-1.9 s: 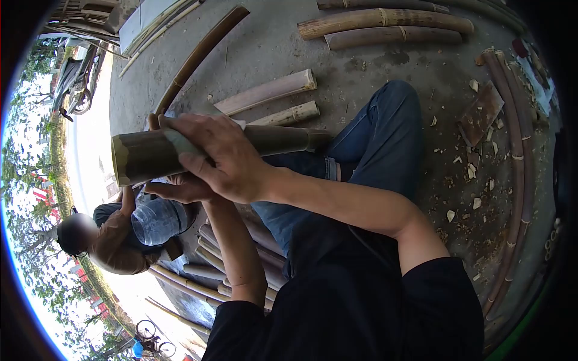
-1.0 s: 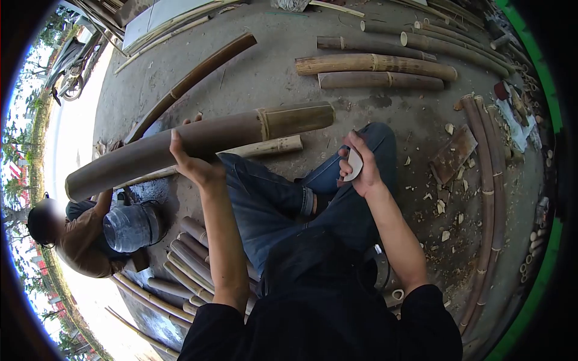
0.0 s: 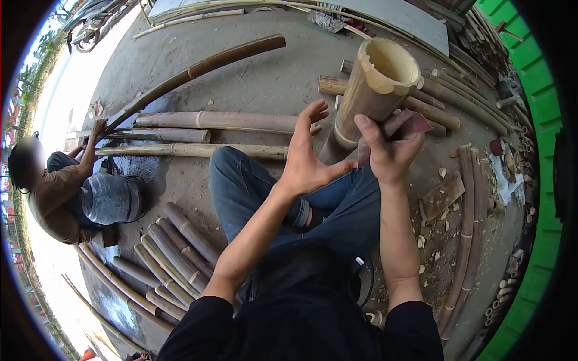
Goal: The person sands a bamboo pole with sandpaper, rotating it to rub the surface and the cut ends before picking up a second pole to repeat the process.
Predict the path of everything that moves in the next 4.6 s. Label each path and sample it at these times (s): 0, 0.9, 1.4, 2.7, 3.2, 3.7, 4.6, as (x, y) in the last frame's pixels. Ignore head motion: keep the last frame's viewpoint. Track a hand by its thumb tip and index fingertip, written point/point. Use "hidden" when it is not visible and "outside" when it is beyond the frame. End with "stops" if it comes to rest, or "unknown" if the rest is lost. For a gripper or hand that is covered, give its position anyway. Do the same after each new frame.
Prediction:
gray-brown bamboo pole: (352, 122) (397, 105) (397, 115) (385, 109) (371, 109) (359, 101) (343, 109)
sandpaper sheet: (402, 128) (437, 53) (425, 70) (444, 37) (433, 46) (426, 48) (365, 59)
left hand: (351, 155)/(322, 104) (401, 127)/(394, 80) (407, 126)/(396, 81) (393, 124)/(386, 86) (387, 125)/(382, 92) (372, 120)/(366, 86) (357, 117)/(359, 83)
right hand: (362, 117)/(384, 103) (423, 95)/(421, 56) (422, 100)/(416, 63) (410, 88)/(399, 64) (404, 100)/(391, 75) (397, 98)/(372, 83) (371, 101)/(355, 81)

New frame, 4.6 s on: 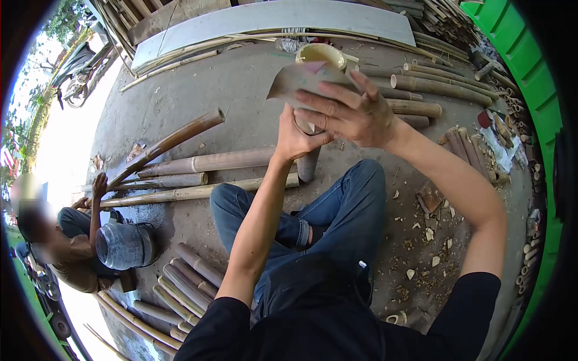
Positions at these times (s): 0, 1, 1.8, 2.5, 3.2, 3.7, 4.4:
gray-brown bamboo pole: (309, 131) (304, 135) (325, 130) (305, 130) (325, 123) (316, 130) (325, 137)
sandpaper sheet: (307, 84) (302, 28) (354, 65) (336, 69) (360, 56) (350, 56) (354, 69)
left hand: (323, 135)/(318, 103) (334, 152)/(331, 115) (331, 150)/(326, 115) (321, 146)/(318, 114) (348, 138)/(318, 113) (338, 151)/(309, 125) (348, 146)/(323, 120)
right hand: (323, 119)/(301, 107) (335, 72)/(316, 49) (386, 110)/(325, 36) (283, 107)/(300, 51) (318, 40)/(365, 22) (306, 50)/(353, 20) (305, 57)/(358, 31)

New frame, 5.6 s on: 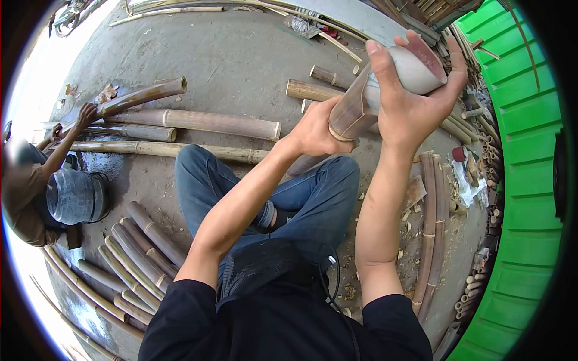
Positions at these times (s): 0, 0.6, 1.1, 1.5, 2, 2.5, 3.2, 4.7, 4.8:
gray-brown bamboo pole: (343, 126) (333, 111) (340, 119) (346, 121) (367, 98) (356, 124) (362, 95) (90, 138) (63, 188)
sandpaper sheet: (411, 70) (389, 43) (405, 61) (413, 69) (388, 93) (433, 94) (367, 103) (400, 141) (393, 140)
left hand: (352, 148)/(355, 110) (349, 119)/(324, 90) (351, 137)/(328, 101) (361, 137)/(347, 99) (350, 133)/(336, 102) (365, 145)/(366, 109) (351, 135)/(335, 108) unknown
right hand: (370, 46)/(444, 40) (343, 31)/(411, 27) (372, 38)/(435, 29) (369, 53)/(434, 40) (365, 66)/(428, 67) (402, 73)/(452, 60) (352, 82)/(407, 80) (389, 126)/(410, 123) (382, 126)/(403, 123)

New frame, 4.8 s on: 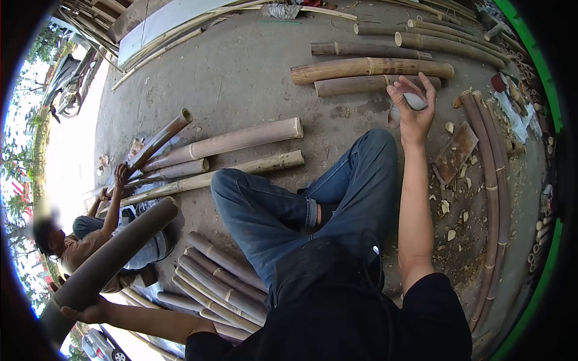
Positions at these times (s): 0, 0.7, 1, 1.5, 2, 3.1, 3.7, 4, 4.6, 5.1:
gray-brown bamboo pole: (107, 260) (186, 299) (208, 297) (213, 296) (220, 283) stops
sandpaper sheet: (410, 100) (324, 110) (347, 106) (332, 107) (324, 100) (353, 57) (298, 26) (302, 81) (268, 37) (293, 23)
gray-brown bamboo pole: (372, 84) (372, 84) (372, 84) (372, 84) (368, 87) (304, 90) (317, 99) (292, 47) (295, 71) (307, 21)
left hand: (61, 306)/(57, 283) (161, 260)/(144, 261) (191, 271)/(172, 271) (199, 285)/(188, 284) (194, 274)/(186, 270) (284, 102)/(247, 52) (311, 2)/outside outside outside outside
right hand: (390, 88)/(415, 74) (307, 111)/(326, 93) (329, 103)/(349, 88) (324, 108)/(332, 81) (329, 103)/(322, 89) (315, 56)/(329, 19) (272, 45)/outside (294, 55)/(294, 22) (264, 49)/outside (262, 28)/outside

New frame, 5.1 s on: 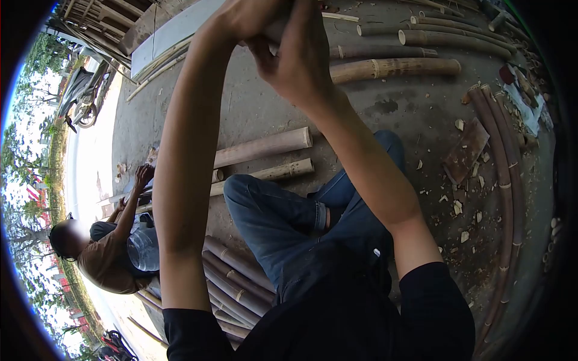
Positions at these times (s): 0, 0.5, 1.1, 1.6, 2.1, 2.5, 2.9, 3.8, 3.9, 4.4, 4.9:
sandpaper sheet: (274, 38) hidden hidden (251, 88) hidden hidden hidden hidden (299, 101) (300, 111) (308, 107)
gray-brown bamboo pole: (280, 36) (313, 102) (272, 76) (262, 71) (260, 69) (261, 89) (252, 92) (277, 80) (281, 83) (269, 79) (271, 76)
left hand: outside outside (257, 14)/outside outside outside (187, 1)/(198, 14) (188, 13)/(189, 26) outside/(230, 4) (256, 4)/(251, 8) (245, 7)/(236, 14) (240, 3)/(243, 6)
right hand: (247, 45)/outside (239, 42)/outside (275, 101)/(286, 66) (277, 30)/(247, 40) (285, 45)/(262, 58) (299, 82)/(283, 81) (300, 94)/(292, 86) (291, 119)/(309, 81) (289, 116)/(303, 77) (299, 106)/(303, 79) (308, 90)/(298, 85)

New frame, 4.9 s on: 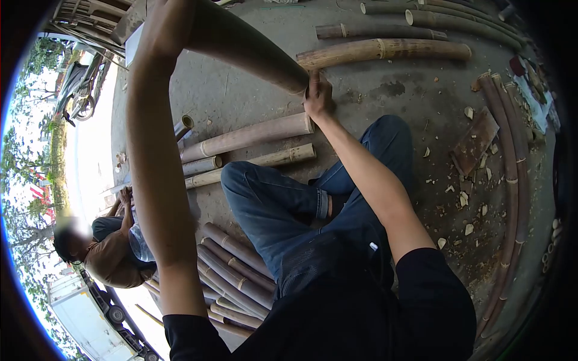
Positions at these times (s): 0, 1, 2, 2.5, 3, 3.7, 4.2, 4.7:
sandpaper sheet: (307, 90) (299, 93) (198, 79) (308, 103) (267, 96) (288, 106) (300, 113) (301, 110)
gray-brown bamboo pole: (262, 59) (267, 71) (280, 90) (278, 73) (258, 73) (277, 77) (268, 79) (266, 83)
left hand: outside (231, 12)/outside (131, 38)/outside outside/(203, 19) outside/(200, 6) outside outside (200, 5)/outside
right hand: (307, 72)/(296, 66) (306, 72)/(291, 69) (204, 50)/(202, 43) (318, 84)/(307, 77) (285, 69)/(274, 54) (316, 85)/(300, 81) (308, 85)/(294, 74) (308, 78)/(287, 81)

